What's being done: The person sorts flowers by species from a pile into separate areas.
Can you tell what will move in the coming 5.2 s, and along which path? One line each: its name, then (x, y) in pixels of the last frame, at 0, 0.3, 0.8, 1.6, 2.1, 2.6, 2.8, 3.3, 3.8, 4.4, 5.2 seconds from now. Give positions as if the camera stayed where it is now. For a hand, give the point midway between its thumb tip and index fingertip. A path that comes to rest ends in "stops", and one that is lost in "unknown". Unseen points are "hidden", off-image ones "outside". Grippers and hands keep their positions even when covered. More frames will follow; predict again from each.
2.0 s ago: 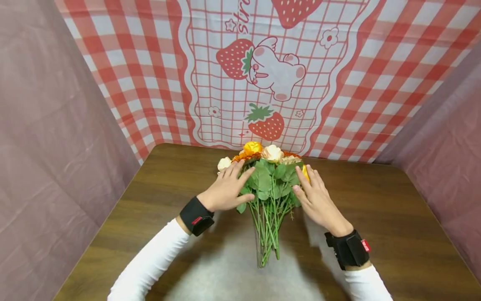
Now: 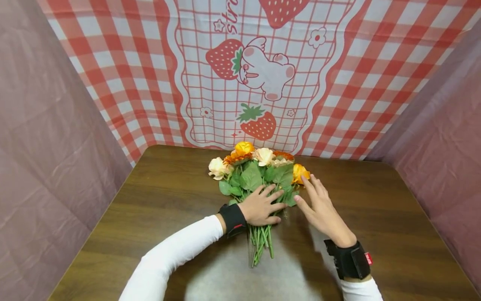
bunch of artificial flowers: (259, 186) (256, 186) (248, 185) (229, 186) (212, 185) (196, 183) (190, 183) (181, 181) stops
pale peach rose: (261, 172) (258, 172) (250, 172) (231, 171) (213, 171) (199, 169) (194, 168) (184, 167) (181, 166) (181, 169) (180, 170)
cream sunflower: (277, 173) (274, 173) (266, 172) (247, 172) (230, 170) (214, 168) (209, 167) (199, 165) stops
yellow-orange rose: (292, 183) (289, 184) (281, 184) (261, 184) (244, 181) (228, 179) (223, 178) (214, 176) (211, 176) stops
left hand: (288, 211) (284, 210) (276, 209) (257, 207) (242, 204) (226, 201) (221, 200) (211, 198) (206, 197) (188, 192) (189, 194)
right hand: (302, 185) (301, 190) (299, 193) (297, 193) (297, 195) (296, 195) (296, 195) (296, 196) (294, 196) (290, 197) (285, 190)

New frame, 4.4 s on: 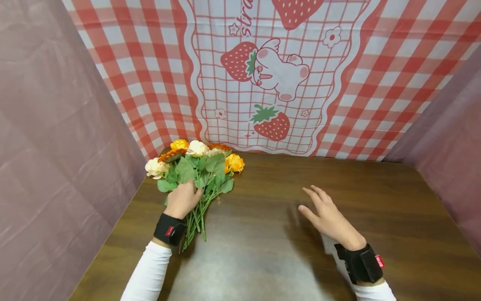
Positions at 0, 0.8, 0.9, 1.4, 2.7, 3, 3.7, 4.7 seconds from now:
pale peach rose: (196, 169) (196, 170) (196, 170) (192, 166) (248, 159) (262, 169) (270, 171) (362, 154)
left hand: (203, 191) (204, 193) (204, 192) (202, 187) (254, 196) (265, 204) (272, 204) (272, 209)
right hand: (305, 198) (300, 190) (300, 190) (299, 193) (259, 212) (264, 213) (276, 206) (354, 188)

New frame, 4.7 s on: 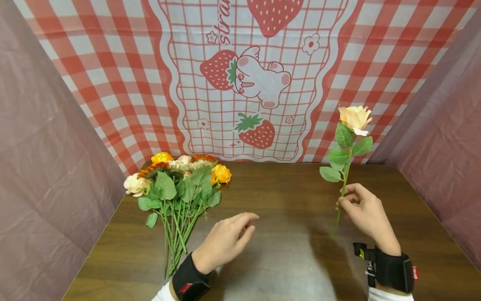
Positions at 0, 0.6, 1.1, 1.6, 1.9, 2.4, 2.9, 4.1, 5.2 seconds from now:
pale peach rose: (348, 159) (368, 177) (376, 194) (378, 199) (379, 199) (376, 197) (371, 191) stops
cream sunflower: (195, 181) (195, 181) (195, 181) (195, 181) (195, 181) (195, 181) (195, 181) (187, 178) (231, 185)
left hand: (261, 222) (263, 226) (261, 225) (261, 226) (261, 227) (256, 223) (214, 210) (192, 199) (239, 209)
right hand: (342, 194) (371, 207) (384, 219) (389, 225) (390, 224) (392, 222) (380, 198) (356, 193) (266, 222)

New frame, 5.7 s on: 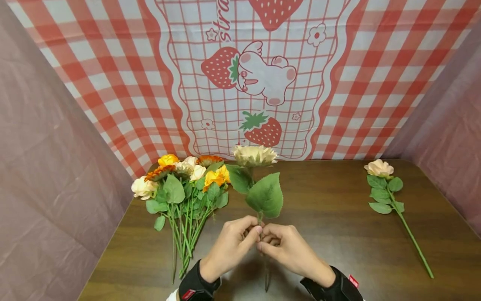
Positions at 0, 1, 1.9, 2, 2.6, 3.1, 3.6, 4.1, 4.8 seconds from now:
cream sunflower: (259, 205) (291, 200) (291, 205) stops
short-stemmed orange rose: (208, 194) (208, 194) (208, 194) (208, 194) (208, 194) (206, 196) (197, 183) (211, 170) (251, 190)
left hand: (267, 228) (263, 226) (262, 227) (259, 225) (204, 223) (204, 223) (199, 211) (221, 208) (263, 232)
right hand: (260, 243) (292, 214) (298, 217) (300, 215) (308, 210) (305, 213) (301, 214) (279, 221) (265, 224)

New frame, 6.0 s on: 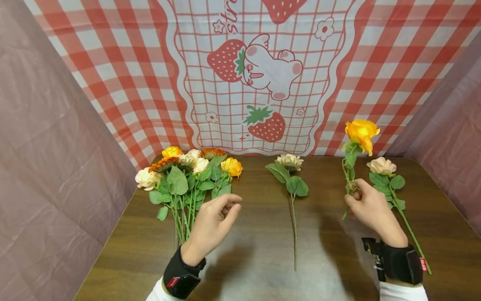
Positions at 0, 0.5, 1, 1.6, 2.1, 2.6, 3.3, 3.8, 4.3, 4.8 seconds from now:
short-stemmed orange rose: (352, 164) (356, 182) (356, 184) (355, 186) (356, 185) stops
yellow-orange rose: (219, 184) (219, 184) (219, 184) (219, 184) (219, 184) (219, 184) (222, 187) (226, 181) (227, 169) (234, 164)
left hand: (245, 203) (246, 204) (250, 209) (250, 209) (247, 208) (226, 204) (210, 214) (212, 210) (216, 203) (229, 203)
right hand: (349, 192) (362, 206) unknown

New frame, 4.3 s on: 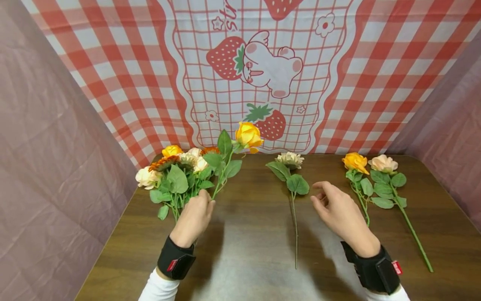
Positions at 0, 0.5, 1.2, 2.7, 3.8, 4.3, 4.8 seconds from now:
yellow-orange rose: (227, 167) (234, 163) (266, 173) (350, 185) (348, 196) (345, 186) (345, 186)
left hand: (217, 202) (230, 202) (263, 222) (254, 211) (253, 211) (221, 203) (207, 217)
right hand: (316, 193) (288, 206) (262, 220) (355, 207) (355, 216) (340, 200) (329, 202)

